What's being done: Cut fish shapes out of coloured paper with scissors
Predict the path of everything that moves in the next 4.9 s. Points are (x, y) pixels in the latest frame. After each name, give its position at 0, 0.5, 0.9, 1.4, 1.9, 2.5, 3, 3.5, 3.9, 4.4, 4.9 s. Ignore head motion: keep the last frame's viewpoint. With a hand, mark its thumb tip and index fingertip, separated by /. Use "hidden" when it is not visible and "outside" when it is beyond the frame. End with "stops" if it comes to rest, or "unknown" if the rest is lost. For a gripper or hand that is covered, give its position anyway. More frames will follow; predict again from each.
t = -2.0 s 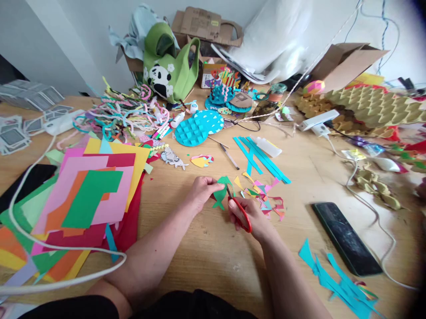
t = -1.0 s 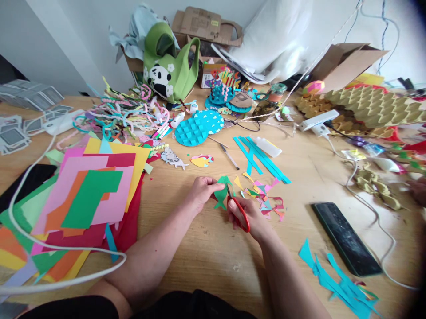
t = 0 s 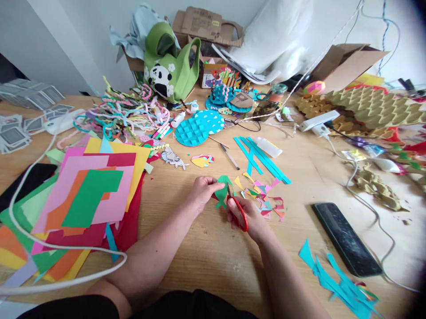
right hand: (223, 200)/(229, 215) (221, 201)/(229, 214) (220, 202)/(230, 214) (223, 204)/(232, 216) (223, 207)/(232, 216) (227, 205)/(236, 216) (225, 210)/(236, 218) (232, 203)/(236, 217) stops

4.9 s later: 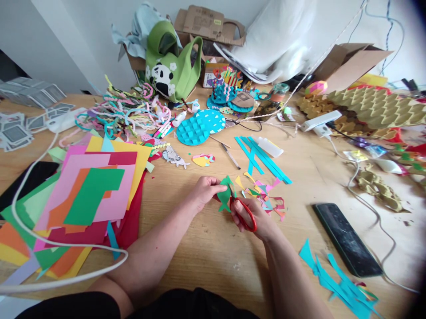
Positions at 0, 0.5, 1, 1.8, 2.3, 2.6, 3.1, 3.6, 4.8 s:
right hand: (233, 201)/(234, 217) (230, 202)/(235, 216) (228, 203)/(235, 217) (226, 208)/(237, 217) (229, 205)/(238, 217) (233, 205)/(239, 219) stops

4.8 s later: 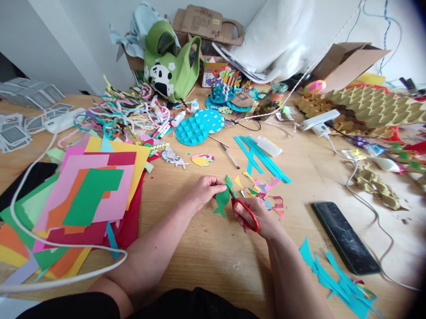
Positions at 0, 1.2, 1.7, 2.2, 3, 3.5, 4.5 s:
green paper fish: (223, 198) (224, 198) (222, 183) (219, 174) (214, 174) stops
left hand: (230, 188)/(226, 190) (231, 193)/(229, 192) (227, 188)/(225, 184) (218, 176)/(216, 173) (224, 179)/(220, 178) stops
right hand: (232, 205)/(240, 219) (236, 203)/(242, 219) (235, 201)/(244, 216) (237, 198)/(243, 214) (236, 192)/(235, 214) (225, 201)/(230, 216) (223, 204)/(234, 216)

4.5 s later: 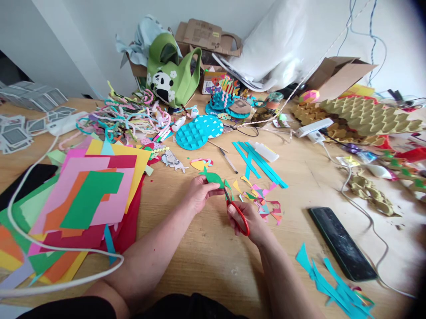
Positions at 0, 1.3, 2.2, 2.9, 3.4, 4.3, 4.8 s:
right hand: (222, 208)/(232, 220) (226, 205)/(231, 221) (225, 205)/(234, 220) (223, 206)/(234, 220) (223, 207)/(233, 220) (224, 215)/(235, 223) (225, 216)/(234, 226)

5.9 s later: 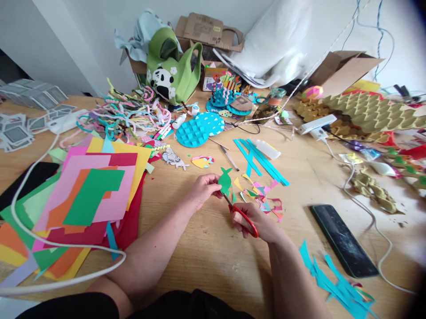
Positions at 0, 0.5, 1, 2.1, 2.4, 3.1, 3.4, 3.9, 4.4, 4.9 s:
red-handled scissors: (239, 214) (239, 213) (239, 214) (246, 217) (252, 211) (251, 238) (251, 256) (246, 251) stops
green paper fish: (226, 182) (226, 182) (226, 183) (224, 180) (220, 176) (217, 172) (222, 179) (236, 200) (215, 165) (203, 164)
left hand: (223, 188)/(225, 185) (224, 189)/(225, 186) (225, 190)/(225, 187) (223, 186)/(224, 181) (220, 181)/(219, 177) (218, 176)/(214, 175) (223, 180)/(217, 180) (235, 206)/(234, 203) (211, 170)/(207, 172) (221, 177)/(219, 184)
right hand: (229, 215)/(237, 223) (230, 216)/(237, 223) (230, 216)/(238, 224) (233, 222)/(245, 224) (238, 211)/(254, 217) (243, 244)/(254, 239) (256, 267)/(251, 250) (244, 199)/(242, 198) (220, 162)/(225, 167) (210, 164)/(212, 163)

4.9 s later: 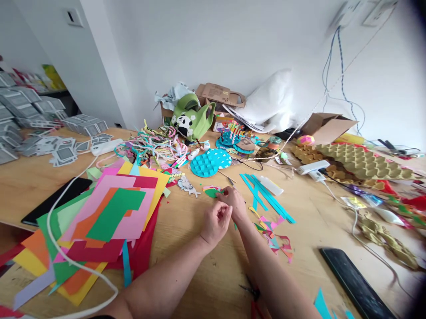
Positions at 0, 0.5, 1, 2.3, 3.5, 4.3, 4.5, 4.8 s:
left hand: (231, 206)/(229, 214) (230, 206)/(230, 213) (231, 208)/(230, 214) (235, 212)/(234, 216) (241, 217)/(234, 228) (235, 211)/(231, 218) stops
right hand: (219, 193)/(221, 193) (214, 199)/(213, 193) (214, 201)/(216, 196) (222, 187)/(222, 182) (218, 197)/(217, 188) (258, 239)/(256, 227) (254, 237)/(251, 225) (250, 212)/(252, 212)

